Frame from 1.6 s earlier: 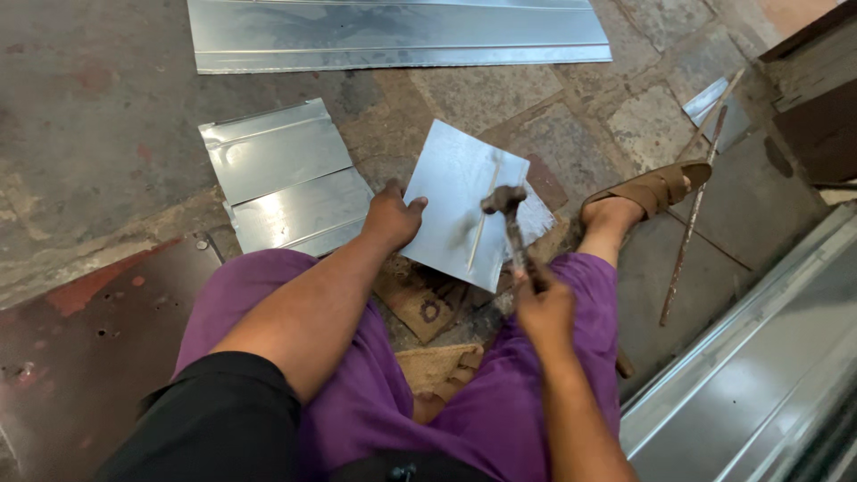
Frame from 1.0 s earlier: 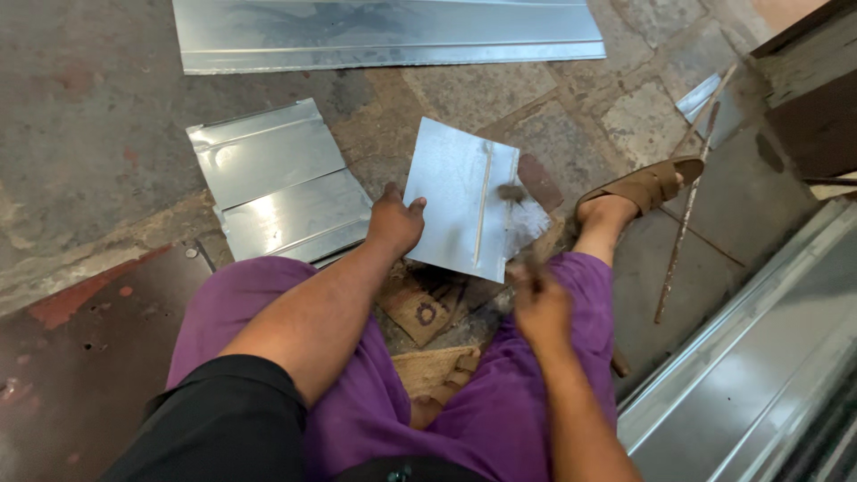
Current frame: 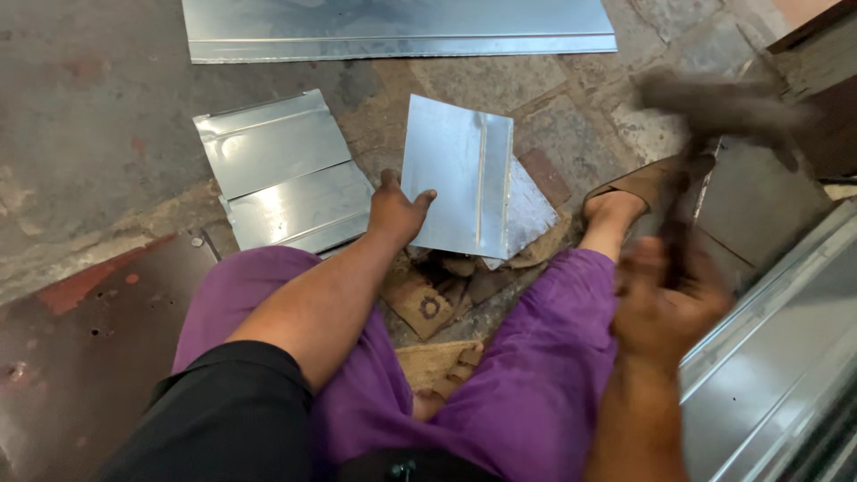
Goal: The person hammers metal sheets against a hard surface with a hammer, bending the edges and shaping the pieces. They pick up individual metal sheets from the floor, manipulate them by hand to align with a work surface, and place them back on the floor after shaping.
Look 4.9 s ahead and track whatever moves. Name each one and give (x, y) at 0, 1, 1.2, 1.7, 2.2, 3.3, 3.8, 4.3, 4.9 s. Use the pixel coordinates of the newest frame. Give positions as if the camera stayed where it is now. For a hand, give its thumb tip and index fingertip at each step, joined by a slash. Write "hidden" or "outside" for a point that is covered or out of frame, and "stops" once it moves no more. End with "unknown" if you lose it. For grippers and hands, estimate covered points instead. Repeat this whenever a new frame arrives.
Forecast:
ball-peen hammer: (690, 167) (505, 264) (509, 275) (536, 342) (525, 342) (579, 210) (748, 201) (702, 158) (684, 165)
small ribbed metal sheet: (458, 177) (456, 181) (454, 183) (450, 184) (465, 226) (459, 234) stops
left hand: (431, 197)/(397, 181) (430, 197)/(395, 181) (427, 194)/(395, 181) (415, 185)/(406, 185) (404, 184)/(394, 157) (437, 219)/(402, 201) (437, 217)/(401, 200) stops
right hand: (634, 245)/(635, 246) (511, 303)/(525, 281) (511, 317)/(526, 297) (528, 349)/(531, 364) (517, 338)/(523, 364) (560, 250)/(574, 231) (644, 245)/(650, 234) (649, 226)/(661, 214) (637, 237)/(652, 232)

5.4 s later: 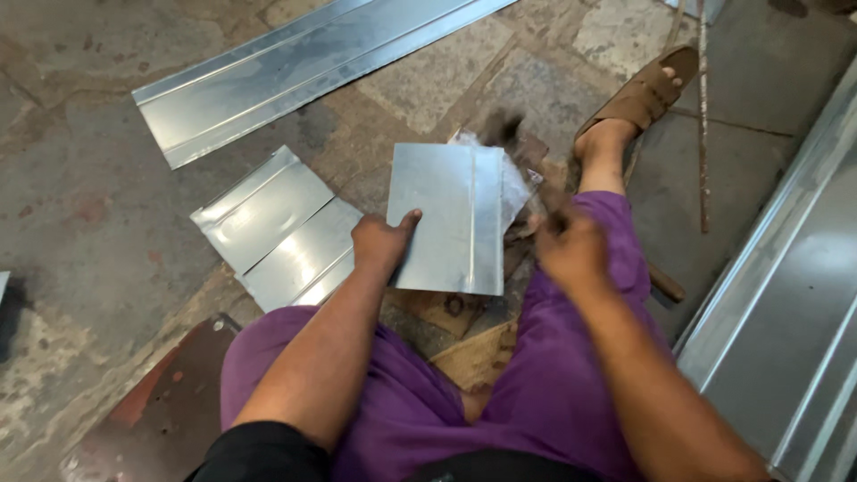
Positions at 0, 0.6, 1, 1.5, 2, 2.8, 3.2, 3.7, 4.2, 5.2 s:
ball-peen hammer: (525, 171) (505, 189) (726, 105) (667, 83) (525, 176) (588, 103) (498, 221) (738, 159) (587, 128) (524, 237)
small ribbed metal sheet: (446, 218) (444, 199) (448, 201) (447, 194) (444, 194) (437, 189) (436, 190) (431, 186) (428, 183) (392, 184)
left hand: (419, 213)/(389, 228) (425, 216)/(388, 208) (422, 215)/(395, 215) (422, 215)/(389, 207) (424, 213)/(384, 205) (414, 209)/(374, 206) (414, 209)/(373, 207) (410, 207)/(371, 205) (405, 206)/(365, 204) (349, 194)/(346, 198)
right hand: (538, 212)/(549, 208) (519, 218)/(530, 199) (633, 177)/(635, 168) (626, 179)/(648, 163) (538, 222)/(546, 191) (590, 191)/(614, 164) (520, 252)/(526, 231) (607, 232)/(620, 217) (584, 226)/(607, 194) (522, 269)/(517, 265)

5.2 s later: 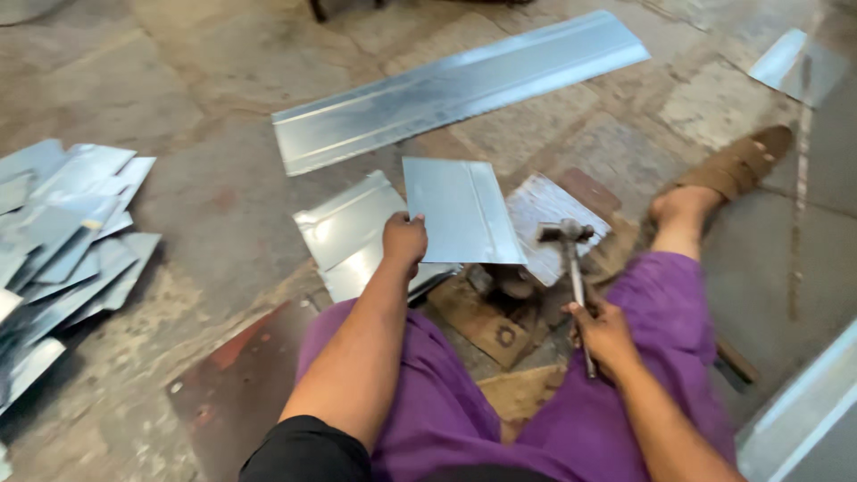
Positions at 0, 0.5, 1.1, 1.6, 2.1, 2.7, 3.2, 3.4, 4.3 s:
ball-peen hammer: (576, 274) (576, 249) (587, 253) (574, 258) (576, 258) (581, 255) (597, 238) (597, 238) hidden
small ribbed metal sheet: (458, 212) (288, 181) outside outside hidden hidden hidden hidden hidden
small ribbed metal sheet: (351, 218) (351, 218) (351, 218) (351, 218) (351, 218) (350, 203) (386, 94) (444, 119) (595, 272)
left hand: (420, 214)/(417, 217) (231, 221)/(239, 225) (179, 298)/(190, 301) (349, 197)/(340, 206) (405, 207)/(404, 201) (414, 185)/(410, 187) (323, 43)/(318, 18) (358, 47)/(340, 24) (526, 230)/(512, 225)
right hand: (570, 305)/(566, 302) (582, 270)/(577, 273) (579, 262)/(571, 272) (595, 284)/(586, 298) (599, 280)/(583, 294) (604, 276)/(589, 291) (669, 251)/(660, 248) (638, 259)/(642, 243) (664, 275)/(651, 246)

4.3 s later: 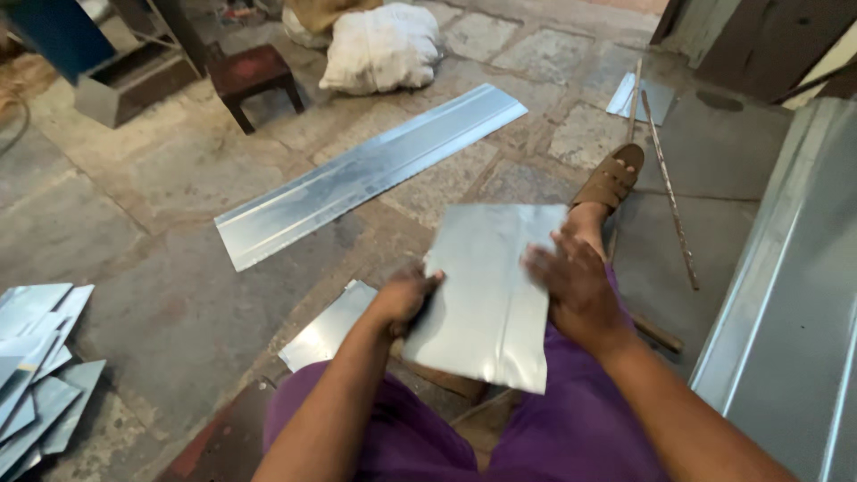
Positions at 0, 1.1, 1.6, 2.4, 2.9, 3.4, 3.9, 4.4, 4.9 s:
ball-peen hammer: hidden (653, 179) (555, 139) (654, 160) (520, 181) (496, 260) (649, 210) (654, 178) (521, 212)
small ribbed metal sheet: (487, 292) (422, 289) (425, 287) (428, 290) (426, 286) (431, 285) (428, 281) (424, 281) (420, 275)
left hand: (440, 273)/(432, 272) (404, 279)/(379, 263) (404, 280)/(382, 262) (406, 283)/(378, 258) (401, 280)/(376, 257) (403, 277)/(378, 258) (401, 275)/(376, 255) (396, 276)/(372, 259) (391, 268)/(369, 255)
right hand: (548, 285)/(527, 263) (658, 167)/(657, 157) (549, 193)/(566, 179) (619, 167)/(619, 172) (528, 215)/(542, 214) (500, 282)/(505, 264) (595, 216)/(599, 219) (620, 177)/(618, 198) (530, 249)/(542, 243)

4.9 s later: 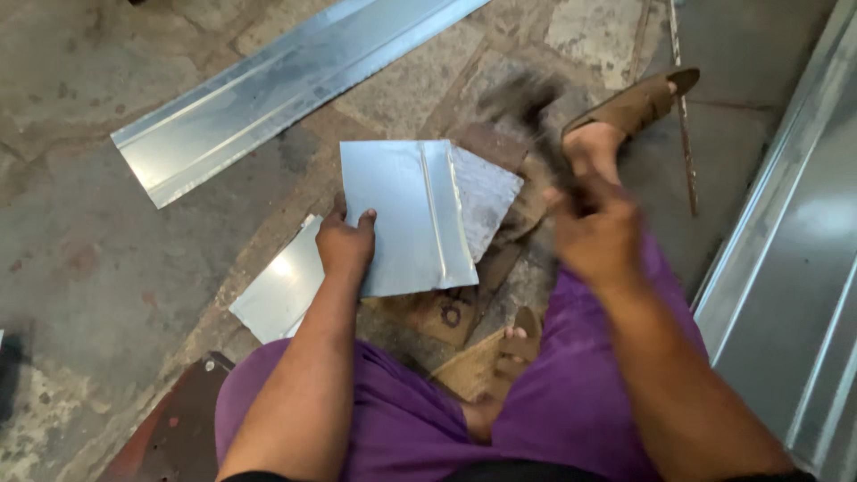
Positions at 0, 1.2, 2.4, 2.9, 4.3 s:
ball-peen hammer: (549, 147) (502, 227) (651, 225) (791, 173) (776, 156)
small ribbed metal sheet: (406, 217) (402, 216) (396, 210) (389, 211) (408, 234)
left hand: (371, 210)/(341, 194) (364, 212)/(334, 197) (357, 211)/(341, 211) (351, 212)/(335, 211) (369, 220)/(345, 204)
right hand: (554, 194)/(569, 186) (515, 248)/(518, 219) (552, 243)/(559, 214) (712, 186)/(717, 185) (737, 198)/(726, 184)

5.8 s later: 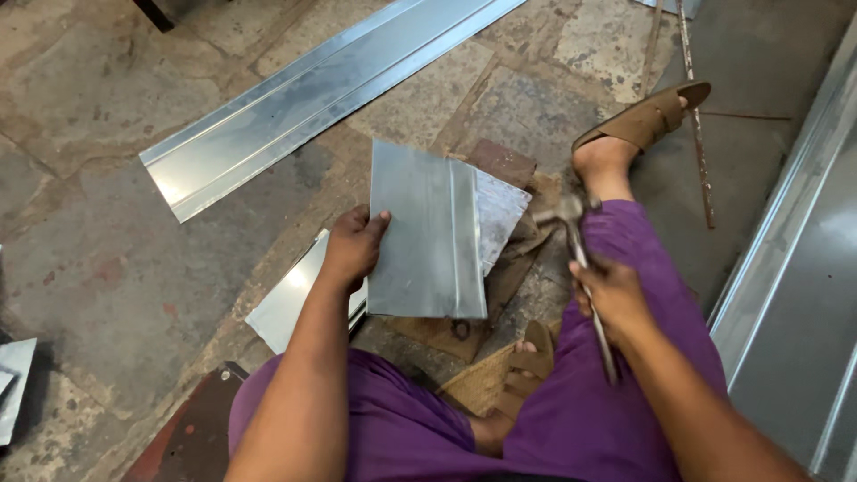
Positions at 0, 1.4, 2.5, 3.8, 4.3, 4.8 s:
ball-peen hammer: (580, 254) (753, 168) (543, 138) (579, 119) (504, 215) (720, 161)
left hand: (388, 212)/(394, 215) (398, 234)/(367, 244) stops
right hand: (571, 266)/(570, 266) (753, 142)/(733, 146) (543, 177)/(558, 161) (568, 171)/(584, 176) (510, 235)/(520, 214) (596, 203)/(608, 188)

